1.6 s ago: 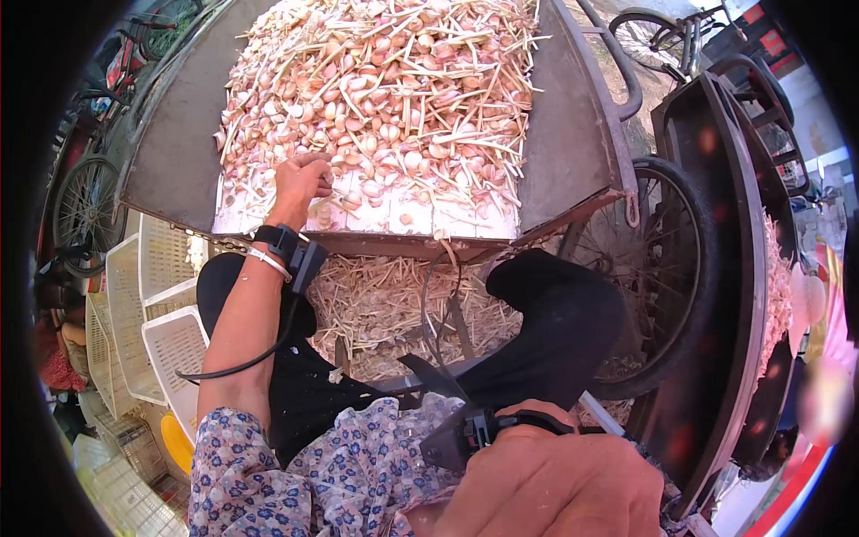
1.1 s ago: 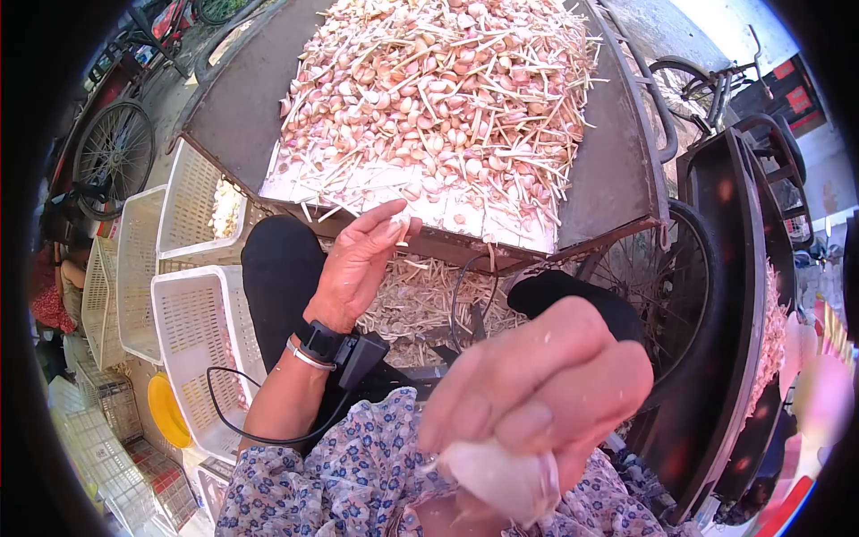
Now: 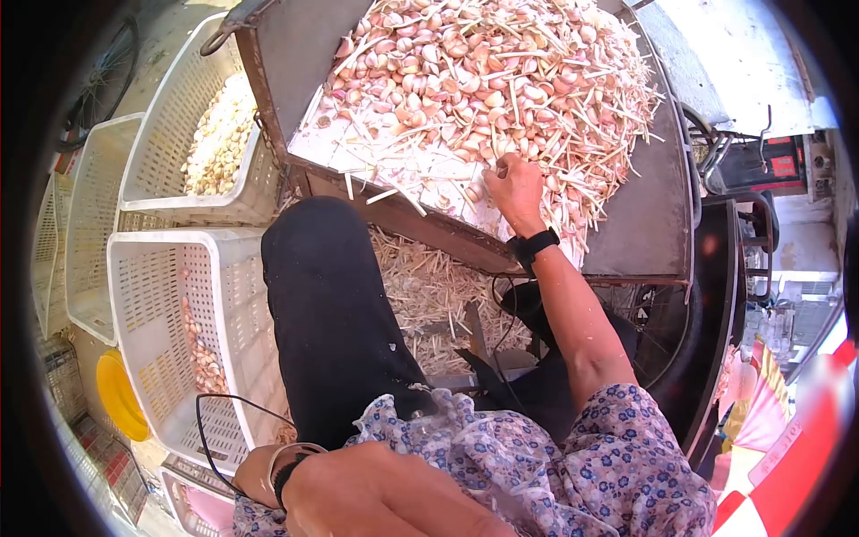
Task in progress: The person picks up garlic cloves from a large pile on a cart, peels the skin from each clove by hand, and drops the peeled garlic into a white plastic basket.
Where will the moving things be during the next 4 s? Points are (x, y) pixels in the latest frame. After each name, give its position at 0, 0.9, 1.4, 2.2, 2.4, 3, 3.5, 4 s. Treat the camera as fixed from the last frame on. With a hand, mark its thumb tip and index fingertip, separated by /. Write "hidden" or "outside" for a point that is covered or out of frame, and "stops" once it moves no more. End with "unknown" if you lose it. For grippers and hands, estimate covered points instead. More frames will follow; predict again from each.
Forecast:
small white garlic clove: hidden (572, 319) (472, 325) hidden hidden hidden hidden hidden
pinkish white garlic clove: hidden hidden hidden (532, 184) (609, 223) (684, 336) (736, 526) hidden
garlic clove with loose skin: hidden hidden hidden hidden hidden (580, 227) (493, 327) (361, 323)
left hand: outside (576, 326)/(571, 314) (456, 338)/(469, 305) (480, 200)/(492, 190) (491, 198)/(492, 193) (580, 227)/(579, 211) (485, 322)/(493, 297) (346, 343)/(350, 286)
right hand: (492, 175)/(501, 171) (589, 326)/(597, 324) (531, 318)/(525, 312) (539, 188)/(538, 178) (621, 228)/(608, 205) (735, 482)/(738, 489) (699, 531)/(706, 519) (389, 355)/(386, 287)

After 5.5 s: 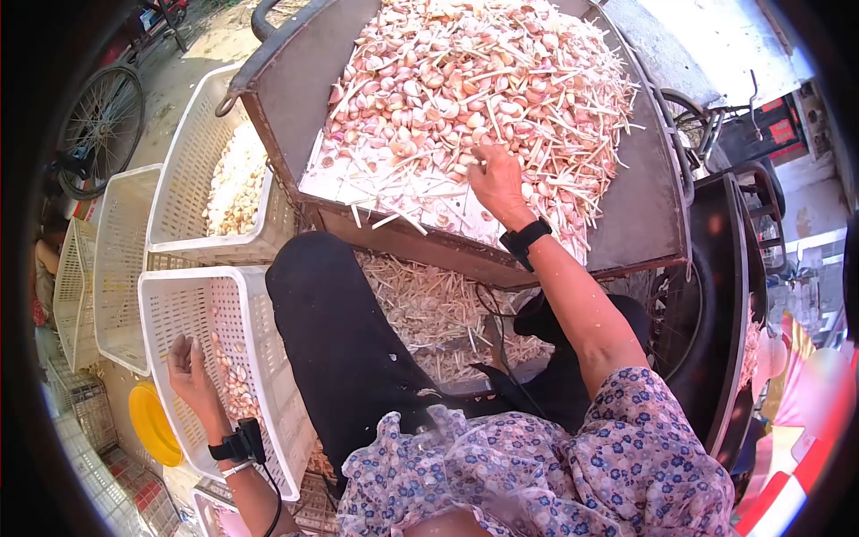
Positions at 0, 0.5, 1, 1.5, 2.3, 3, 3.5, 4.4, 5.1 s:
slender garlic clove: hidden hidden (498, 156) (621, 226) (249, 413) (307, 216) hidden hidden hidden
small tan garlic clove: hidden hidden hidden hidden hidden hidden hidden (488, 327) (372, 382)
left hand: (194, 336)/(186, 331) (456, 172)/(460, 161) (501, 162)/(491, 156) (606, 220)/(627, 226) (233, 424)/(246, 399) (305, 221)/(308, 211) (453, 176)/(449, 175) (494, 336)/(487, 320) outside
right hand: (466, 165)/(468, 154) (491, 172)/(502, 173) (640, 224)/(653, 208) (752, 476)/(753, 478) outside (475, 178)/(481, 177) (537, 182)/(530, 175) outside (370, 300)/(371, 275)

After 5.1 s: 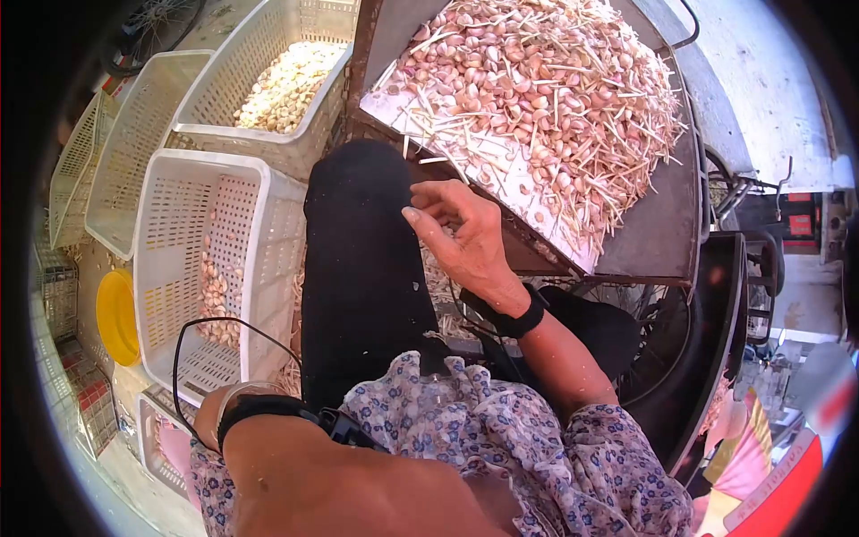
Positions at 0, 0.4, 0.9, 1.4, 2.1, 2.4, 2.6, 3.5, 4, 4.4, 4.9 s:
small tan garlic clove: (470, 251) (358, 238) hidden hidden hidden hidden hidden hidden hidden hidden hidden
tan pointed garlic clove: hidden hidden (549, 165) (643, 226) hidden hidden hidden hidden hidden hidden hidden
pink garlic clove with papery skin: hidden hidden hidden hidden hidden (591, 208) (630, 249) (320, 179) (233, 173) hidden hidden
round pink garlic clove: hidden hidden hidden hidden hidden hidden hidden hidden (522, 146) (595, 206) hidden
left hand: outside (315, 229)/(358, 161) (290, 130)/(283, 115) (524, 177)/(522, 166) (518, 170)/(514, 155) (584, 210)/(587, 185) (625, 257)/(635, 228) outside (219, 190)/(206, 174) (575, 224)/(577, 206) (678, 515)/(696, 499)
right hand: (423, 212)/(430, 190) (563, 187)/(570, 179) (543, 167)/(550, 160) (654, 232)/(642, 214) (657, 221)/(651, 191) (616, 228)/(615, 210) (638, 265)/(640, 242) (532, 164)/(535, 158) (524, 147)/(523, 139) (605, 220)/(618, 192) (712, 506)/(716, 505)

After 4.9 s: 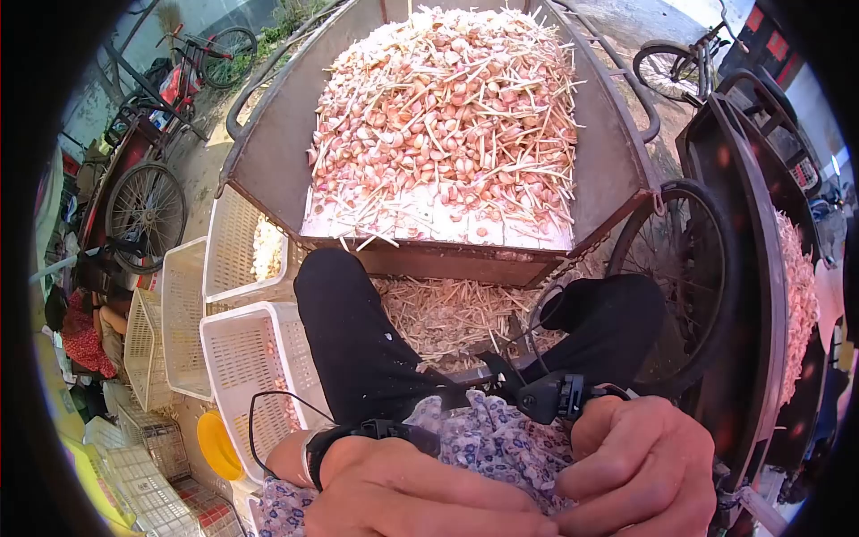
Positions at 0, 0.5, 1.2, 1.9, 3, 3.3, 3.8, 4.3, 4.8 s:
white garlic clove: hidden hidden hidden (416, 156) (504, 241) (553, 233) (453, 280) hidden hidden
left hand: outside/(495, 531) outside (178, 371)/(170, 365) (182, 324)/(204, 317) (503, 256)/(504, 232) (532, 270)/(529, 244) outside (197, 402)/(180, 414) (311, 236)/(314, 228)
right hand: outside outside (394, 179)/(398, 169) (416, 161)/(419, 150) (517, 226)/(517, 219) (572, 240)/(565, 232) (463, 292)/(469, 272) (209, 270)/(208, 235) (479, 213)/(483, 208)

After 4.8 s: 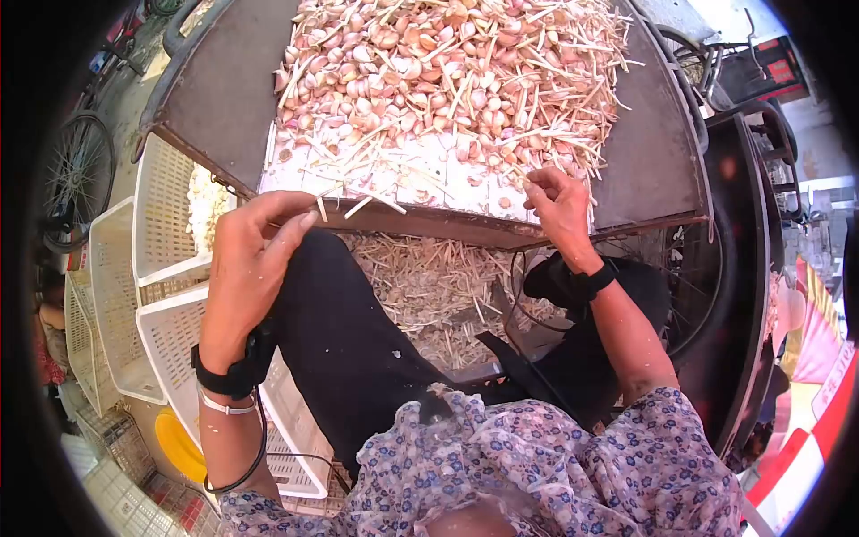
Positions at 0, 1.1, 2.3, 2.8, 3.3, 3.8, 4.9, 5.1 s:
large garlic clove: hidden (516, 141) hidden hidden (237, 323) (163, 382) hidden hidden
left hand: (301, 218)/(302, 201) (791, 373)/(783, 352) outside outside (251, 352)/(227, 306) (169, 388)/(161, 380) (493, 178)/(487, 166) (510, 184)/(502, 164)
right hand: (521, 188)/(522, 181) (518, 147)/(519, 141) outside (470, 210)/(474, 173) (461, 156)/(472, 147) (197, 359)/(196, 326) (528, 160)/(526, 160) (517, 157)/(515, 150)

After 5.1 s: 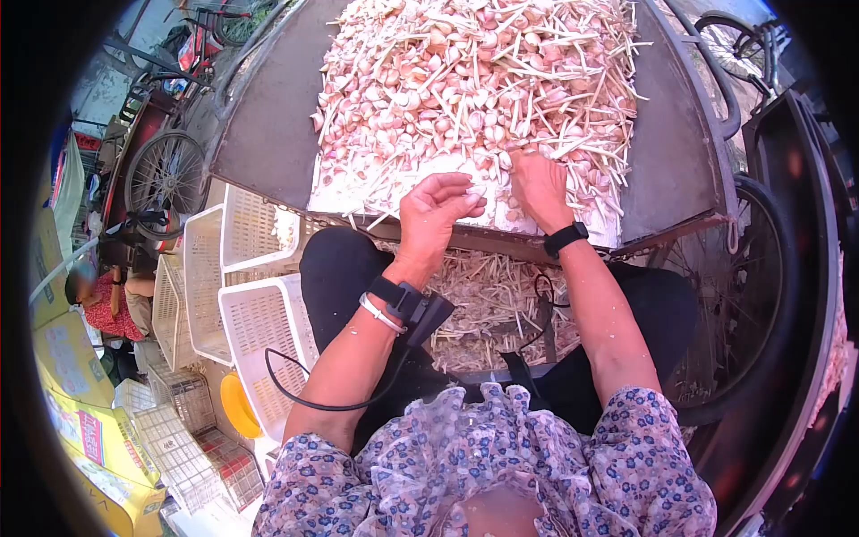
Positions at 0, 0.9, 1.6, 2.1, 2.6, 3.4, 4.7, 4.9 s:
left hand: (474, 197)/(469, 179) (221, 335)/(216, 325) (481, 172)/(481, 158) (473, 169)/(471, 161) (364, 200)/(375, 181) outside/(190, 522) (306, 387)/(300, 374) (305, 389)/(300, 375)
right hand: (521, 169)/(520, 163) (365, 195)/(370, 189) (504, 180)/(512, 170) (492, 176)/(502, 163) (487, 147)/(483, 136) (480, 199)/(483, 192) outside (185, 523)/(198, 534)

